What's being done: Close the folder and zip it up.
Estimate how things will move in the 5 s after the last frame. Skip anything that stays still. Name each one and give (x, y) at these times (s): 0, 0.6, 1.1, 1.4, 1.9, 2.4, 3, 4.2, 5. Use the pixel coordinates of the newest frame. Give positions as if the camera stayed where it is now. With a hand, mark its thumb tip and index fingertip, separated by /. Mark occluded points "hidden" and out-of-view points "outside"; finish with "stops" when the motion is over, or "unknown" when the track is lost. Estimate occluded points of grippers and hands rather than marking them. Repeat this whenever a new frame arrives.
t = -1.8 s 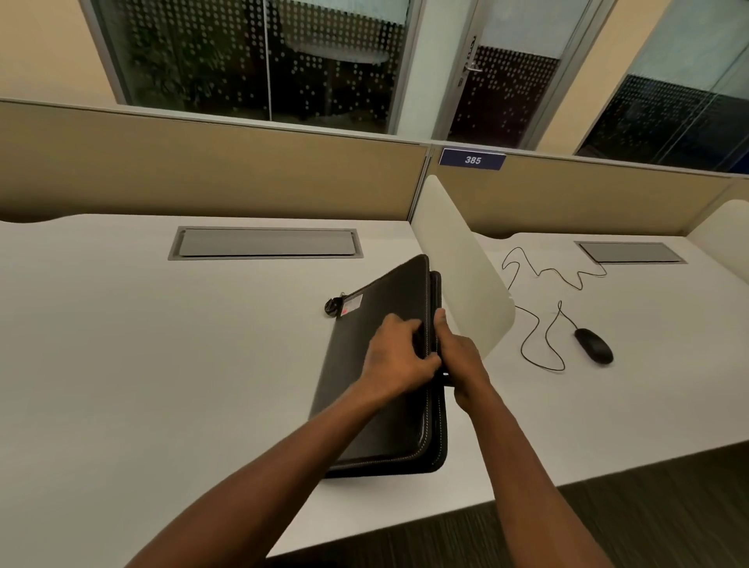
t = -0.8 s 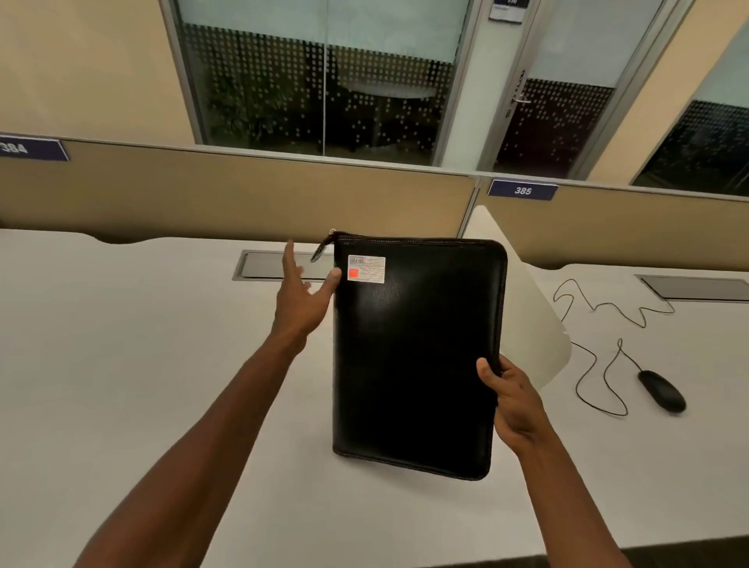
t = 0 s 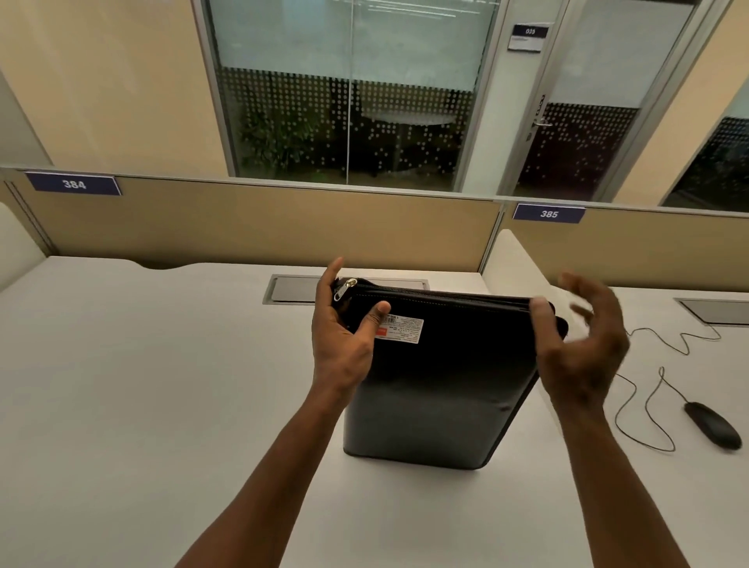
black leather zip folder: (435, 375) (429, 376) (433, 375) (435, 382) (435, 387) (433, 383) (436, 375) (441, 377) (462, 379)
left hand: (386, 306)/(343, 262) (377, 308)/(351, 271) (336, 283)/(345, 275) (333, 288)/(335, 279) (330, 291)/(334, 282) (353, 283)/(350, 248) (413, 311)/(417, 290) (528, 327)/(532, 312) (459, 331)/(462, 274)
right hand: (538, 302)/(558, 280) (330, 294)/(328, 285) (345, 269)/(350, 264) (341, 278)/(341, 270) (369, 270)/(365, 254) (421, 279)/(416, 268) (493, 280)/(493, 268) (547, 339)/(547, 332) (501, 331)/(503, 322)

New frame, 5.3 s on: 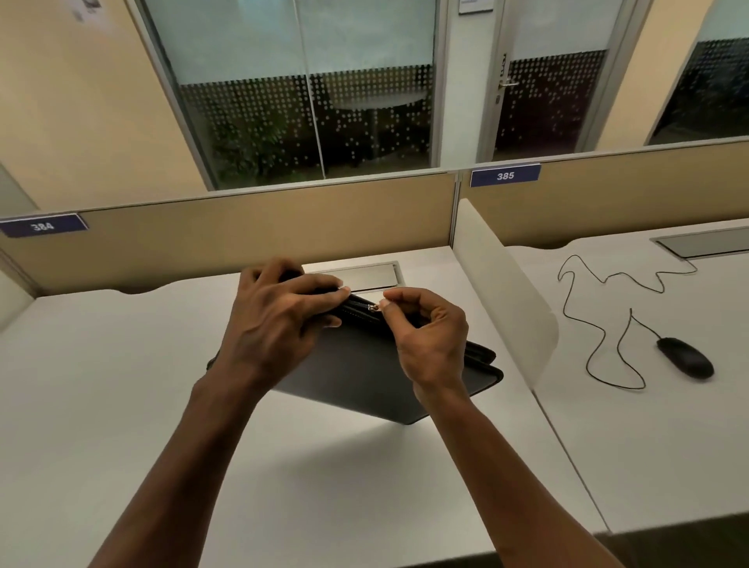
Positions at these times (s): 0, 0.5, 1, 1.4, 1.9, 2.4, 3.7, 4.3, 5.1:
black leather zip folder: (351, 361) (334, 382) (331, 386) (328, 391) (337, 388) (328, 393) (324, 399) (325, 402) (311, 393)
left hand: (333, 314)/(343, 289) (270, 353)/(273, 336) (321, 381)/(322, 343) (363, 361)/(366, 343) (362, 363)/(367, 343) (417, 369)/(414, 331) (429, 364)/(448, 342) (403, 365)/(417, 341) (266, 389)/(210, 363)
right hand: (387, 302)/(387, 294) (399, 327)/(398, 318) (373, 335)/(370, 323) (401, 332)/(410, 327) (449, 323)/(459, 332) (455, 348)/(461, 364) (449, 406)/(465, 404) (430, 318)/(431, 299) (336, 373)/(336, 359)

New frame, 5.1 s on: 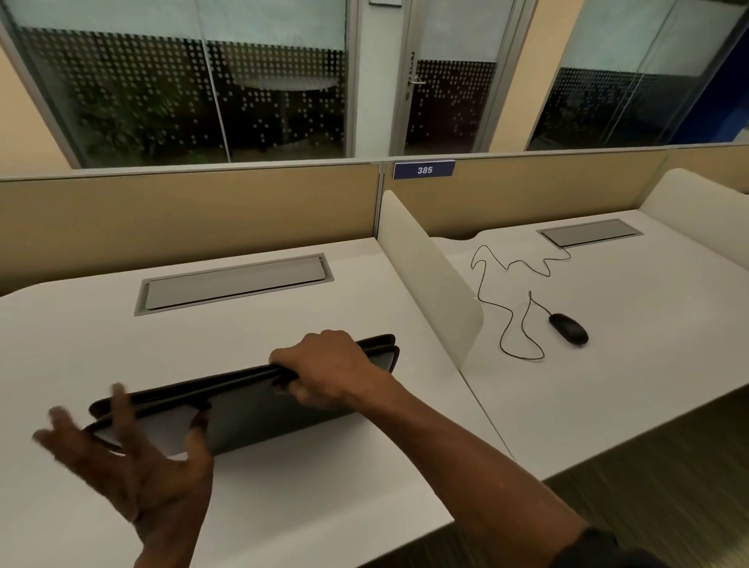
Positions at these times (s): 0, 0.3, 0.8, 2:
black leather zip folder: (252, 404) (221, 361) (210, 296) (230, 372)
left hand: (196, 408)/(115, 387) (176, 411)/(123, 429) (144, 361)/(119, 338) (182, 408)/(171, 402)
right hand: (280, 379)/(277, 363) (261, 338)/(268, 325) (277, 284)/(286, 281) (256, 364)/(287, 354)

